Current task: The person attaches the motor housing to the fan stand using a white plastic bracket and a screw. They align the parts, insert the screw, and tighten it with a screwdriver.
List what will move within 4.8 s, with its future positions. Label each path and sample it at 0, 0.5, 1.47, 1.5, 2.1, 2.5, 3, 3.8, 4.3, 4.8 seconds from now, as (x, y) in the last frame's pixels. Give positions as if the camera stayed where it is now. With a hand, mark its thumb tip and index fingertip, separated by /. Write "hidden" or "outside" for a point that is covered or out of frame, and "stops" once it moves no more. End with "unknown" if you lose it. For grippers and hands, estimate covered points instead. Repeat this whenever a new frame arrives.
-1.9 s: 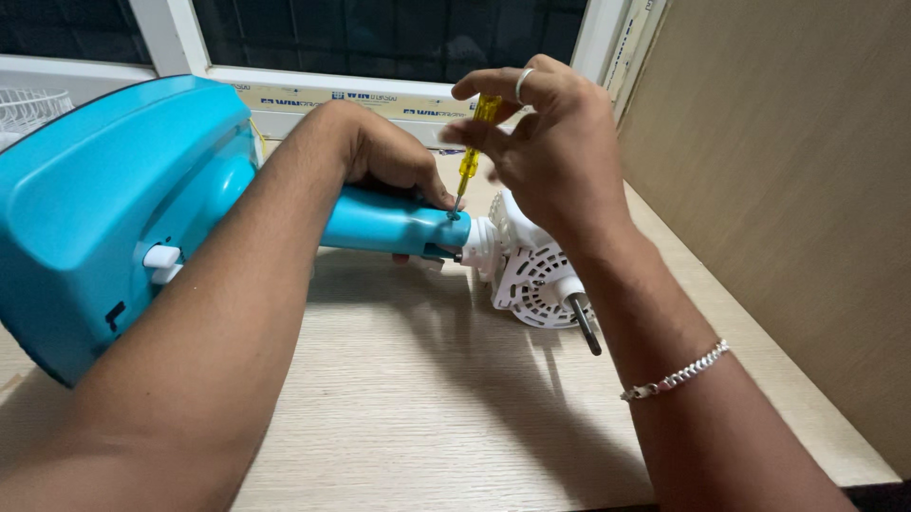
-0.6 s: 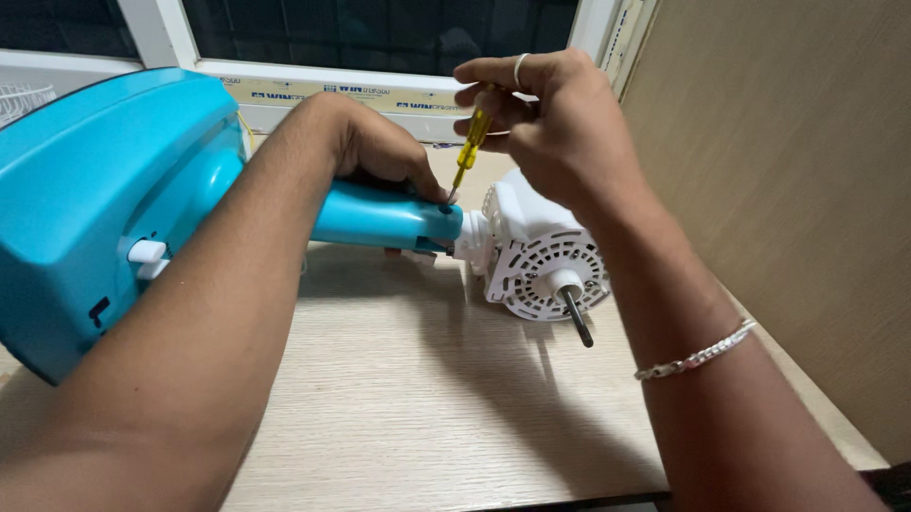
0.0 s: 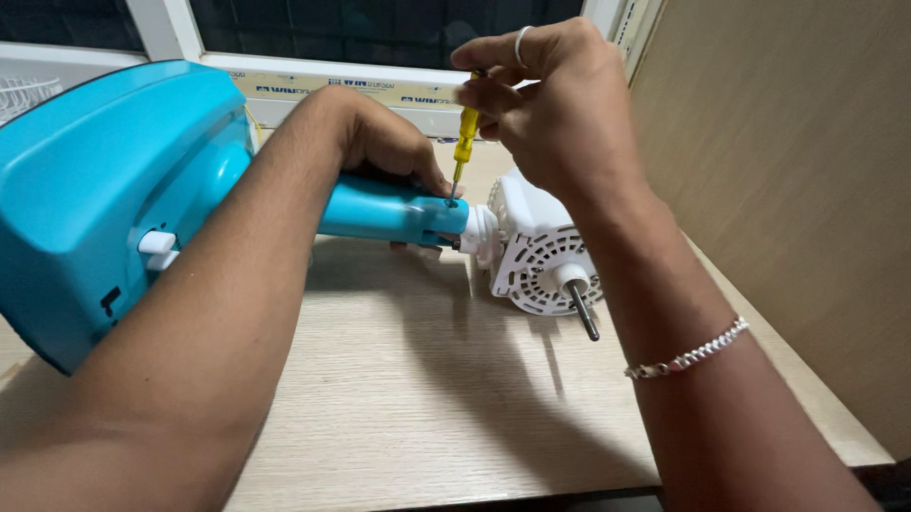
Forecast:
teal fan stand with white motor: (256, 193) (242, 193) (254, 205) (254, 205) (244, 210) (251, 212) (245, 213) (221, 226) (259, 200) (259, 200)
yellow screwdriver: (465, 134) (612, 98) (657, 277) (660, 277) (664, 289) (668, 299) (674, 315) stops
white power cord with plug: (253, 131) (253, 131) (253, 131) (253, 131) (253, 131) (253, 131) (253, 162) (252, 196) (301, 176) (306, 175)
left hand: (455, 196)/(443, 207) (449, 194)/(424, 209) (436, 144)/(428, 154) (425, 151)/(419, 167) (406, 264)/(362, 282) (423, 276)/(416, 208) (334, 177)/(304, 134) outside (80, 273)/(102, 194) (128, 230)/(134, 194)
right hand: (462, 81)/(463, 63) (660, 67)/(670, 74) (657, 265)/(677, 271) (659, 257)/(678, 263) (620, 181)/(580, 219) (585, 193)/(556, 235) (580, 234)/(615, 168) (235, 146)/(262, 152) (256, 138)/(256, 128) (257, 142)/(264, 118)

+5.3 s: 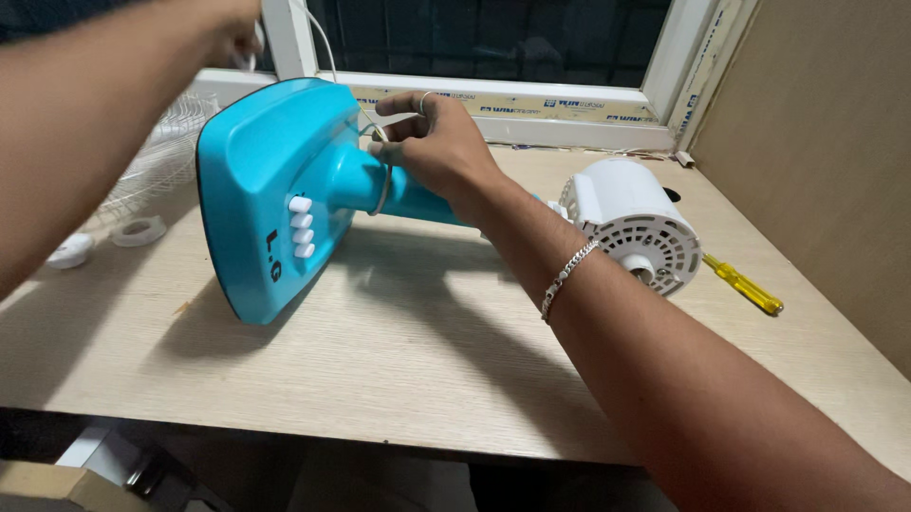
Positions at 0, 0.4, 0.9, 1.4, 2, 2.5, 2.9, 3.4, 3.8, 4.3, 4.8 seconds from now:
teal fan stand with white motor: (377, 185) (377, 185) (377, 185) (377, 185) (377, 185) (377, 185) (377, 185) (377, 185) (377, 185) (377, 185) (363, 201)
white power cord with plug: (379, 135) (385, 123) (405, 195) (420, 199) (399, 195) (417, 234) (454, 211) (457, 73) (417, 114) (418, 124) (418, 124)
left hand: (309, 70)/(307, 48) (351, 89)/(350, 77) (379, 122)/(373, 130) (383, 104)/(381, 129) outside/(313, 24) unknown
right hand: (375, 152)/(381, 116) (392, 140)/(399, 114) (425, 292)/(443, 280) (410, 257)/(429, 265) (384, 301)/(386, 250) (399, 327)/(393, 326) outside/(479, 11) (629, 21)/(636, 18) (708, 132)/(708, 119) (651, 336)/(657, 200) (598, 331)/(639, 200)

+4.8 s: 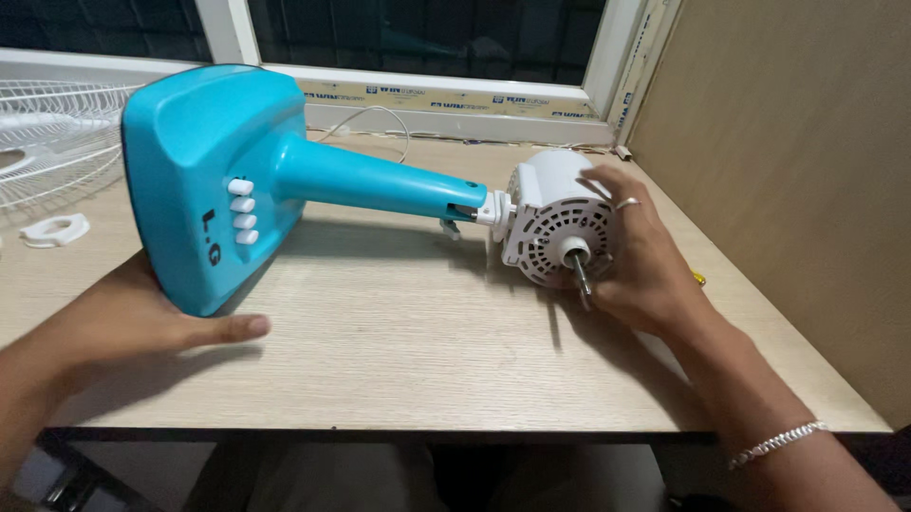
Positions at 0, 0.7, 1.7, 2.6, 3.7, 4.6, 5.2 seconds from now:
teal fan stand with white motor: (327, 175) (345, 182) (343, 174) (358, 185) (347, 176) stops
white plastic wing knob: (450, 229) (450, 229) (450, 229) (474, 207) (463, 199) (465, 202) (458, 195)
left hand: (253, 330)/(193, 262) (192, 112)/(160, 126) (228, 143)/(127, 105) (392, 164)/(440, 181) (407, 141)/(448, 165) (404, 143)/(443, 147) (400, 141)/(447, 154)
right hand: (554, 294)/(584, 171) (607, 193)/(613, 142) (651, 128)/(630, 145) (465, 209)/(482, 237) (450, 214)/(496, 221) (470, 231)/(475, 210) (441, 207)/(471, 200)

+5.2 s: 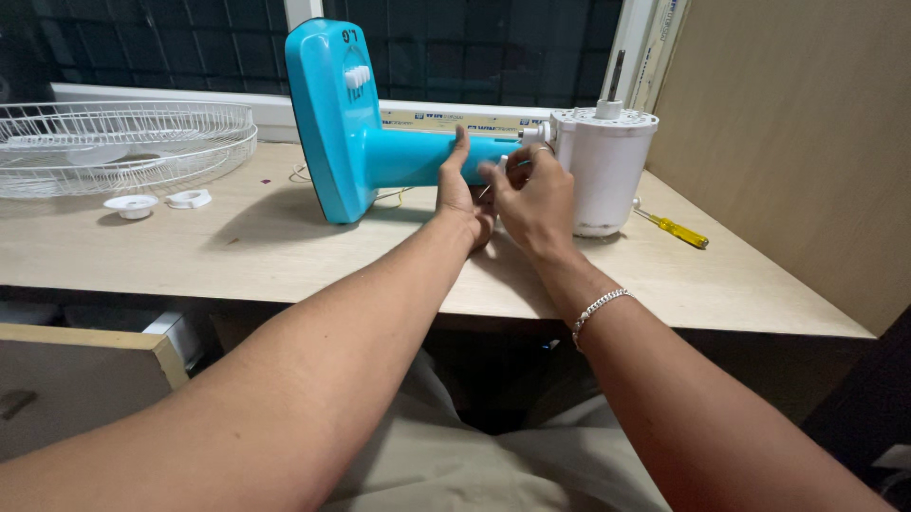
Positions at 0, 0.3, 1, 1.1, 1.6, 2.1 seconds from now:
yellow screwdriver: (673, 229) (673, 229) (673, 229) (666, 226) (701, 172) (532, 160)
white plastic wing knob: (498, 168) (493, 180) (605, 257) (605, 257) (605, 257) hidden
left hand: (458, 129)/(488, 148) (456, 128)/(491, 147) (471, 128)/(476, 160) (475, 128)/(477, 159) (481, 121)/(484, 159) (485, 126)/(483, 159)
right hand: (489, 167)/(509, 165) (485, 190)/(494, 176) (658, 226)/(683, 223) (663, 239)/(686, 233) (700, 202)/(702, 203) (523, 158)/(524, 147)

